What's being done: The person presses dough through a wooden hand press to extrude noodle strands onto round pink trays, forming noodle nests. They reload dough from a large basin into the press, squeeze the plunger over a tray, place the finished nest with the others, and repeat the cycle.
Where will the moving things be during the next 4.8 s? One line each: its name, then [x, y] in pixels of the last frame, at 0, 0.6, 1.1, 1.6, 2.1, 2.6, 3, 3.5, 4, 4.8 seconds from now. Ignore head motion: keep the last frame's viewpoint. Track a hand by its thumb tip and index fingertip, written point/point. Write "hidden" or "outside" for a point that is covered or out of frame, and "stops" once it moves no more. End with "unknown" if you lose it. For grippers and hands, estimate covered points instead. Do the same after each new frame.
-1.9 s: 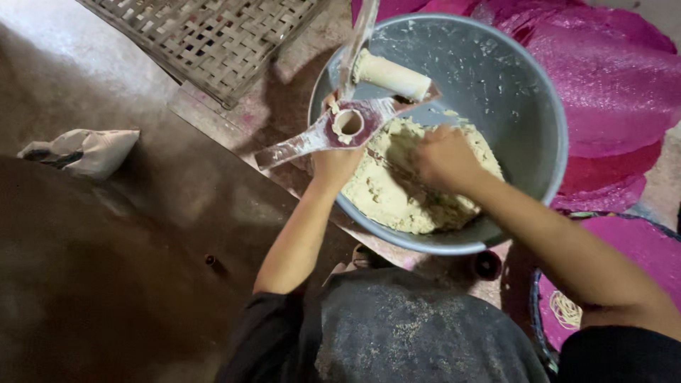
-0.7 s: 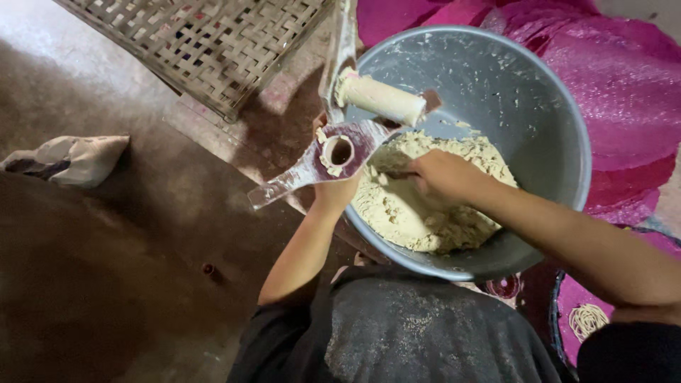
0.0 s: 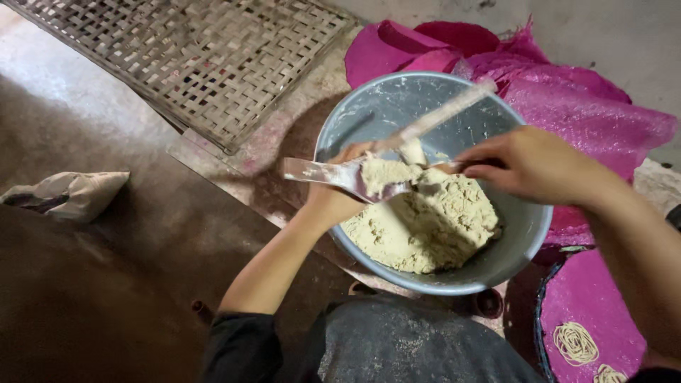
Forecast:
wooden hand press: [378, 165] [375, 144] [364, 123] [363, 124] [387, 177] [372, 157] [438, 177] [419, 191] [423, 203] outside
reddish-brown dough stick: [442, 168] [359, 124] [396, 166] [401, 180] [409, 202] [421, 187] hidden hidden hidden [415, 222]
round dark-rimmed tray with pink liner: [612, 324] [612, 324] [612, 324] [612, 324] [612, 324] [612, 324] [612, 324] [612, 324] [612, 324] [590, 331]
left hand: [393, 187]/[378, 144] [383, 162]/[371, 135] [374, 145]/[367, 115] [373, 141]/[361, 107] [391, 193]/[392, 161] [366, 170]/[362, 141] [409, 202]/[427, 185] [410, 210]/[414, 189] [405, 238]/[417, 194] [533, 266]/[535, 251]
right hand: [455, 177]/[439, 167] [424, 185]/[395, 145] [428, 212]/[415, 176] [425, 214]/[419, 187] [452, 206]/[427, 190] [465, 207]/[449, 188] [488, 134]/[497, 91] [459, 188]/[467, 160] [470, 243]/[449, 196] outside

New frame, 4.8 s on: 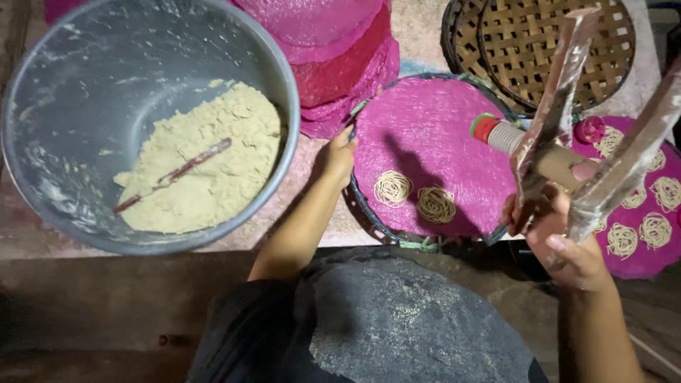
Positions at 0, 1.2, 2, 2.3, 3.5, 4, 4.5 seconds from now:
wooden hand press: [564, 165] [413, 162] [416, 145] [415, 150] [413, 161] [399, 138] [398, 130]
left hand: [361, 135]/[361, 119] [325, 106]/[345, 104] [337, 89]/[354, 90] [357, 110]/[390, 130] [308, 99]/[352, 96] [314, 90]/[339, 98] [313, 83]/[339, 87]
right hand: [549, 242]/[533, 184] [458, 180]/[466, 212] [461, 162]/[465, 182] [459, 163]/[459, 187] [464, 163]/[451, 200] [443, 151]/[450, 176] [441, 141]/[456, 170]

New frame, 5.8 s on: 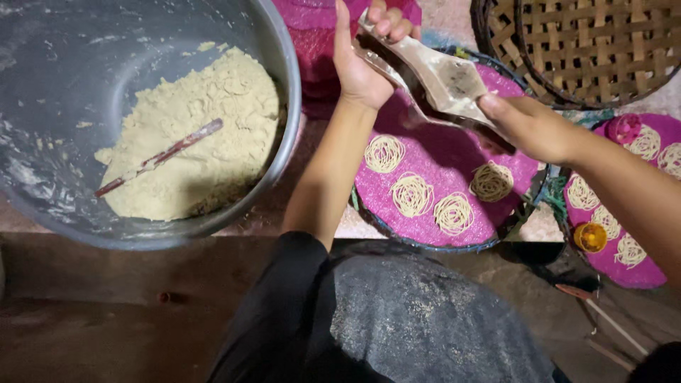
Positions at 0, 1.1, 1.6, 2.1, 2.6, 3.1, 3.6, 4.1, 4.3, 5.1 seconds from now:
wooden hand press: [438, 87] [434, 57] [443, 45] [457, 118] [460, 126] [462, 116] [465, 100] [480, 80] [398, 156] [186, 168]
left hand: outside/[370, 24] outside [396, 40]/[406, 49] [361, 33]/[409, 47] [378, 60]/[403, 81] [384, 52]/[405, 70] [419, 70]/[446, 108] [406, 137]/[414, 94] [394, 178]/[407, 144] [124, 176]/[144, 165]
right hand: [487, 99]/[480, 136] [477, 72]/[477, 98] [484, 68]/[483, 92] [511, 132]/[492, 165] [503, 143]/[505, 159] [506, 133]/[506, 139] [508, 123]/[512, 144] [503, 130]/[517, 117] [461, 204]/[473, 161] [275, 156]/[273, 139]

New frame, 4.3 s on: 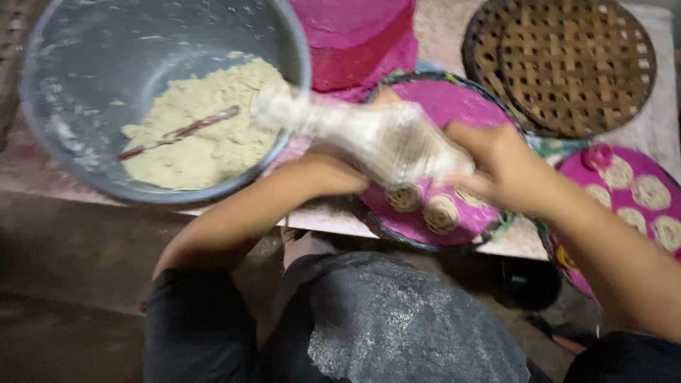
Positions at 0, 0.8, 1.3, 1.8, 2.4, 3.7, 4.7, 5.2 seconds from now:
wooden hand press: [388, 144] [202, 145] [161, 95] [89, 79] [85, 88] [170, 94] [162, 37] [181, 85]
reddish-brown dough stick: [179, 133] [179, 133] [174, 127] [168, 122] [195, 149] [251, 112] [232, 83] [217, 118]
left hand: [384, 165]/[397, 134] [145, 151]/[164, 145] [170, 131]/[160, 111] [122, 99]/[100, 86] [112, 106]/[86, 85] [178, 119]/[161, 64] [182, 67]/[161, 25] [198, 135]/[197, 72]
right hand: [441, 186]/[454, 153] [283, 134]/[283, 120] [168, 99]/[131, 53] [185, 105]/[166, 91] [210, 135]/[209, 129] [259, 112]/[264, 113] [226, 108]/[222, 79] [211, 111]/[208, 99]

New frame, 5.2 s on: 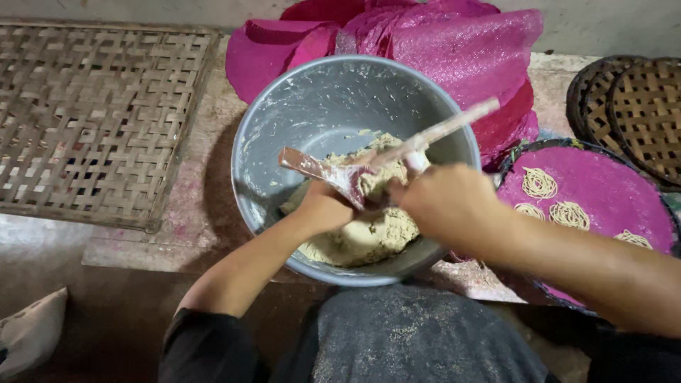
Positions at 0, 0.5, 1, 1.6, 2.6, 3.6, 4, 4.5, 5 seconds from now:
wooden hand press: [367, 170] [362, 172] [338, 167] [272, 121] [344, 220] outside outside [660, 255] [619, 236]
reddish-brown dough stick: [389, 196] [381, 191] [362, 185] [331, 195] hidden [343, 213] stops
round dark-rimmed tray with pink liner: [591, 221] [591, 221] [591, 221] [591, 221] [591, 221] [524, 217] [544, 217] [533, 232] [539, 233]
left hand: [388, 215]/[377, 157] [368, 196]/[366, 153] [341, 183]/[333, 138] [284, 144]/[267, 116] [345, 248]/[352, 208] [447, 176]/[449, 162] [457, 204]/[444, 180] [466, 256]/[451, 221] [456, 232]/[449, 202]
right hand: [417, 195]/[404, 182] [405, 199]/[394, 177] [404, 197]/[384, 170] [368, 222]/[358, 201] [377, 238]/[372, 175] outside outside/[659, 246] [660, 318]/[634, 278] [658, 296]/[604, 267]

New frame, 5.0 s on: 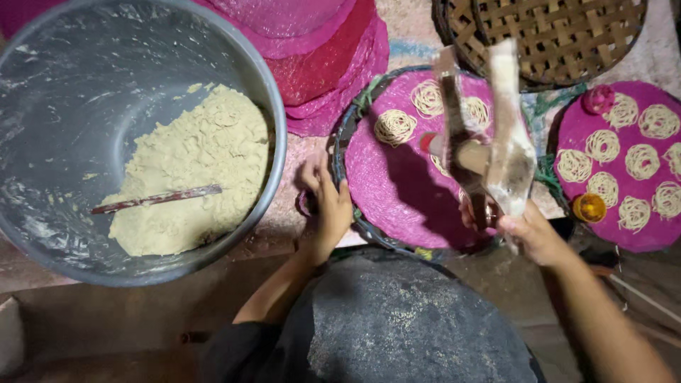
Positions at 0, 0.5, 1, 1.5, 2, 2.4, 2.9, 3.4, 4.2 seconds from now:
wooden hand press: [487, 154] [433, 166] [400, 156] [402, 148] [409, 126] [440, 119] [458, 167] [454, 153] [451, 143]
left hand: [343, 176]/[323, 146] [344, 106]/[370, 75] [311, 92]/[327, 90] [314, 83]/[328, 81] [343, 85]/[375, 111] [350, 151]/[348, 127] [365, 80]/[393, 97] [370, 70]/[389, 87] [404, 116]/[418, 139]
right hand: [514, 217]/[479, 189] [486, 181]/[460, 210] [448, 172]/[446, 204] [450, 162]/[450, 196] [453, 147]/[445, 162] [480, 141]/[462, 166] [502, 182]/[497, 215] [495, 174]/[495, 200] [498, 168]/[487, 188]

